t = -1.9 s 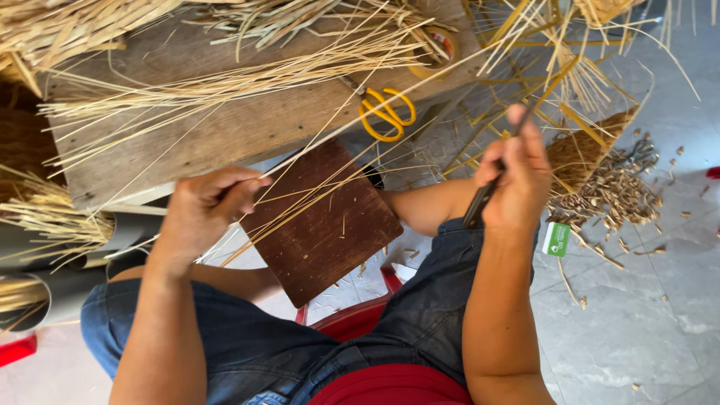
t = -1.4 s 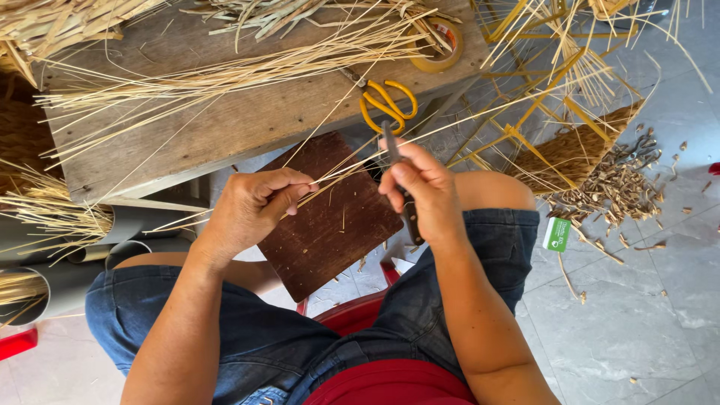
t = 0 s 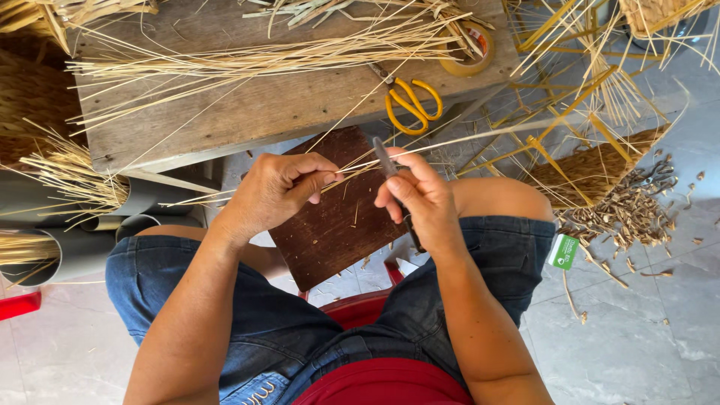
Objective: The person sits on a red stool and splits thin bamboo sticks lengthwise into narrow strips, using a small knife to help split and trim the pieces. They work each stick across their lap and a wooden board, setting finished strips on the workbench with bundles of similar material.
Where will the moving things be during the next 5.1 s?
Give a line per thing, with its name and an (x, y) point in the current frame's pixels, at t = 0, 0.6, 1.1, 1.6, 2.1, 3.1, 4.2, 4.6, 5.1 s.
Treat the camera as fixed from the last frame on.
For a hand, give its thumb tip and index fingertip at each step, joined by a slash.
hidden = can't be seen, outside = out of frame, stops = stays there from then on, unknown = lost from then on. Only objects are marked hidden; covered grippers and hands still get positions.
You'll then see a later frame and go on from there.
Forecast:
small black-handled knife: (397, 194) (524, 174) (362, 217) (419, 184) (395, 195) (486, 177) (544, 189) (464, 176) (540, 175)
thin bamboo strip: (371, 163) (251, 90) (207, 108) (345, 148) (388, 159) (366, 169) (312, 146) (348, 171) (281, 140)
left hand: (330, 179)/(338, 175) (232, 121)/(243, 118) (264, 121)/(269, 112) (331, 169)/(329, 152) (340, 185)/(343, 175) (301, 192)/(307, 184) (250, 173)/(255, 166) (286, 193)/(293, 185) (260, 159)/(263, 156)
right hand: (395, 177)/(388, 150) (545, 143)/(552, 119) (358, 207)/(345, 168) (418, 165)/(414, 134) (391, 179)/(388, 152) (493, 156)/(493, 129) (576, 154)/(594, 121) (467, 155)/(464, 129) (562, 150)/(572, 128)

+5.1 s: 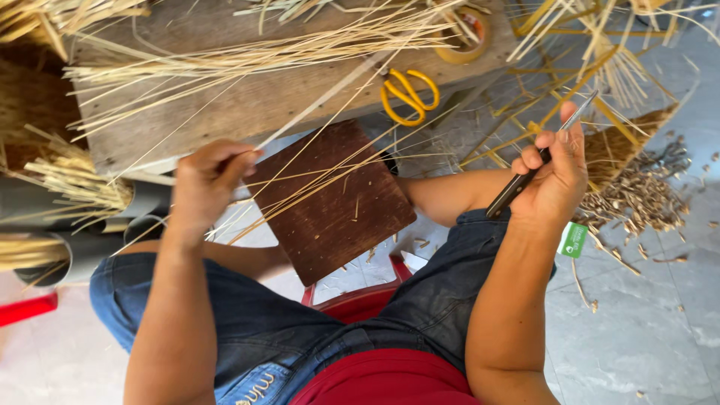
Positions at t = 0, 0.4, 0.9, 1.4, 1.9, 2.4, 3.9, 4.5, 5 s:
small black-handled knife: (540, 160) (528, 158) (524, 159) (516, 159) (515, 158) (447, 180) (466, 165) (409, 189) (386, 203)
thin bamboo strip: (276, 135) (328, 163) (342, 163) hidden hidden hidden hidden hidden hidden
thin bamboo strip: (340, 111) (340, 111) (340, 111) (340, 111) (359, 145) (373, 134) (373, 147) (417, 144) (425, 150)
left hand: (255, 155)/(258, 152) (320, 169)/(319, 165) (337, 188)/(337, 184) (313, 162)/(302, 141) (321, 155)/(329, 145) (350, 157)/(359, 146) (321, 167)/(324, 161) (334, 186)/(338, 181) (351, 188)/(351, 185)
right hand: (562, 132)/(572, 109) (548, 132)/(550, 114) (542, 134)/(541, 115) (532, 133)/(530, 116) (529, 133)/(528, 115) (443, 162)/(439, 129) (460, 147)/(459, 118) (405, 174)/(395, 154) (381, 193)/(371, 167)

